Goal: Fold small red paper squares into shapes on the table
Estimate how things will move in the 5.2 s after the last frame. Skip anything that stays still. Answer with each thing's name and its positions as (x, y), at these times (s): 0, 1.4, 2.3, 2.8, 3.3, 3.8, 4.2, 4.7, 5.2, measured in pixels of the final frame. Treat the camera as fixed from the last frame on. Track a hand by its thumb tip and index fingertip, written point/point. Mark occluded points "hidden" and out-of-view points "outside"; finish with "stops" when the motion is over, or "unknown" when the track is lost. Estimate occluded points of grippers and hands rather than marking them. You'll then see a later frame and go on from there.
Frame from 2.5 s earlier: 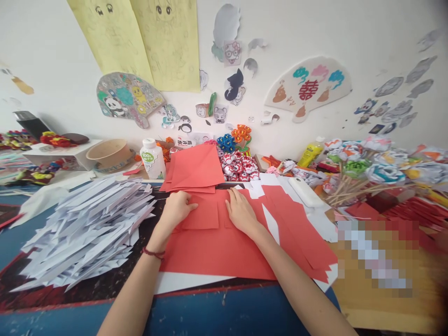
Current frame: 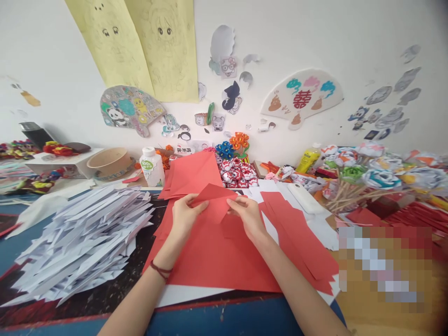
small red paper square: (214, 199) (218, 211) (216, 212) (214, 216) (213, 216) (215, 220) (219, 221) (218, 218) (224, 211)
left hand: (210, 200)/(206, 197) (214, 198)/(214, 193) (215, 201)/(213, 201) (214, 201)/(214, 202) (214, 201)/(214, 202) (211, 198)/(209, 205) (211, 197)/(209, 209) (214, 202)/(210, 213) (220, 208)/(215, 216)
right hand: (229, 199)/(229, 203) (227, 201)/(225, 208) (223, 205)/(224, 205) (224, 203)/(224, 209) (224, 203)/(224, 210) (223, 206)/(222, 213) (225, 206)/(225, 214) (226, 204)/(227, 210) (232, 199)/(231, 204)

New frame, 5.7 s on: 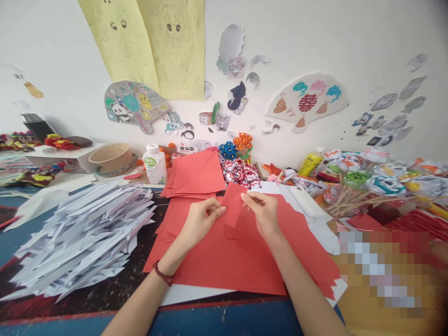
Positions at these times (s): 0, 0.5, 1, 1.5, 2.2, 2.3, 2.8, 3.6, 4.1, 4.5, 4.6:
small red paper square: (232, 204) (228, 200) (226, 222) (223, 228) (228, 200) (230, 203) (231, 220) (234, 234) (225, 202) (222, 200) (225, 199)
left hand: (225, 208)/(219, 215) (214, 199)/(214, 205) (222, 208)/(220, 215) (221, 211)/(220, 217) (209, 199)/(210, 203) (216, 200)/(218, 201) (221, 207)/(221, 213) (225, 216)/(223, 224) (208, 197)/(208, 204) (211, 196)/(211, 200) (213, 198)/(214, 197)
right hand: (244, 195)/(243, 199) (241, 198)/(240, 203) (230, 207)/(248, 213) (230, 206)/(228, 212) (250, 192)/(249, 201) (243, 195)/(242, 203) (235, 209)/(234, 215) (234, 219)/(237, 226) (242, 207)/(243, 212) (240, 202)/(234, 207) (239, 201)/(237, 208)

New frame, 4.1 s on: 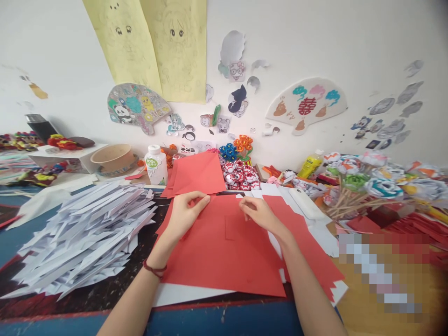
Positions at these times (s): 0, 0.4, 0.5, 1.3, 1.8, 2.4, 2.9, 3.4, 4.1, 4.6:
small red paper square: (225, 203) (222, 200) (226, 200) (228, 207) (226, 220) (225, 233) (225, 239) (227, 238) (229, 222) (227, 211)
left hand: (209, 197)/(209, 204) (212, 197)/(212, 201) (214, 199)/(215, 198) (231, 215)/(227, 193) (223, 204)/(223, 206) (227, 208)/(226, 210) (227, 211)/(227, 216) (226, 210)/(226, 213) (222, 204)/(219, 204) (223, 202)/(223, 203)
right hand: (242, 208)/(243, 213) (240, 203)/(234, 207) (240, 202)/(238, 209) (235, 201)/(236, 209) (235, 207)/(236, 212) (231, 210)/(230, 214) (230, 213)/(228, 220) (231, 211)/(230, 218) (236, 207)/(232, 207) (235, 208)/(231, 205)

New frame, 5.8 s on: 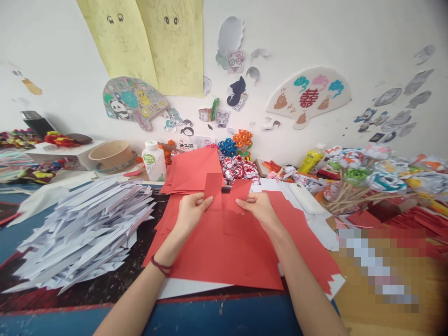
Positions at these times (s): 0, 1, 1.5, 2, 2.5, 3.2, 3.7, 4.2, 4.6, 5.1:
small red paper square: (214, 191) (218, 197) (203, 212) (176, 226) stops
small red paper square: (238, 222) (238, 222) (238, 222) (242, 219) (240, 198) (239, 201) (241, 200) (235, 200) stops
left hand: (215, 198)/(211, 205) (213, 197)/(205, 205) (203, 225)/(195, 224) (229, 212)/(225, 208) (222, 187)/(221, 191) (234, 193)/(233, 187) (242, 204)/(237, 188) (240, 205)/(232, 199) (231, 195)/(229, 197) (231, 196)/(229, 197)
right hand: (238, 199)/(236, 202) (227, 200)/(226, 210) (245, 204)/(244, 200) (243, 208)/(244, 204) (245, 195)/(245, 190) (239, 193)/(237, 194) (239, 193)/(237, 195) (236, 195)/(234, 196) stops

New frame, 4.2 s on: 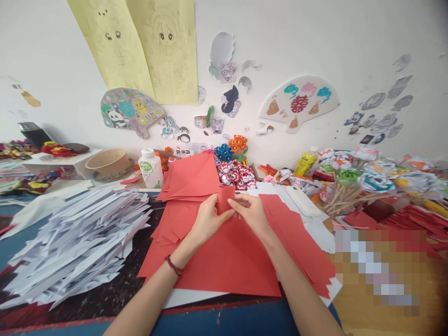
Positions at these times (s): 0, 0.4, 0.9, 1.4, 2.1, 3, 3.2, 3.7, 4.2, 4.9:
small red paper square: (226, 205) (226, 205) (225, 205) (225, 205) (223, 212) (231, 201) (233, 199) (233, 196) (227, 208) (230, 205)
left hand: (235, 210)/(228, 204) (226, 200)/(224, 202) (226, 201)/(225, 202) (227, 201)/(224, 203) (217, 194)/(217, 199) (226, 203)/(222, 211) (227, 204)/(224, 211) (224, 202)/(223, 208) (224, 204)/(224, 213) (219, 206)/(220, 212)
right hand: (231, 200)/(230, 201) (232, 199)/(229, 202) (233, 199)/(229, 203) (234, 199)/(228, 201) (229, 204)/(230, 215) (239, 196)/(237, 203) (242, 193)/(241, 202) (242, 192)/(240, 198) (233, 201)/(231, 201) (242, 195)/(239, 197)

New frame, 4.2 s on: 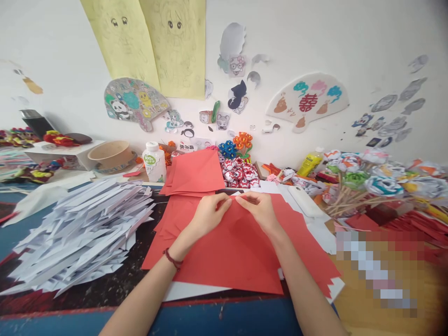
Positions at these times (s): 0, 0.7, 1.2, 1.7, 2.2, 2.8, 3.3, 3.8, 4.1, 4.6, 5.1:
small red paper square: (234, 205) (237, 202) (240, 197) (236, 220) (224, 198) (233, 202) (233, 207) (230, 216) (229, 224) (228, 230) (231, 224)
left hand: (230, 201)/(229, 210) (224, 203)/(225, 209) (223, 193)/(225, 194) (230, 202)/(226, 211) (208, 183)/(209, 185) (233, 208)/(233, 189) (229, 199)/(231, 200) (229, 196)/(226, 201) (230, 202)/(230, 205) (231, 206)/(231, 209) (231, 200)/(230, 203)
right hand: (239, 198)/(236, 198) (249, 193)/(245, 194) (255, 188)/(253, 189) (235, 207)/(232, 210) (243, 208)/(243, 211) (238, 197)/(240, 207) (240, 204)/(248, 212) (237, 202)/(232, 199) (234, 203)/(232, 207) (233, 207)/(231, 210) (237, 200)/(234, 202)

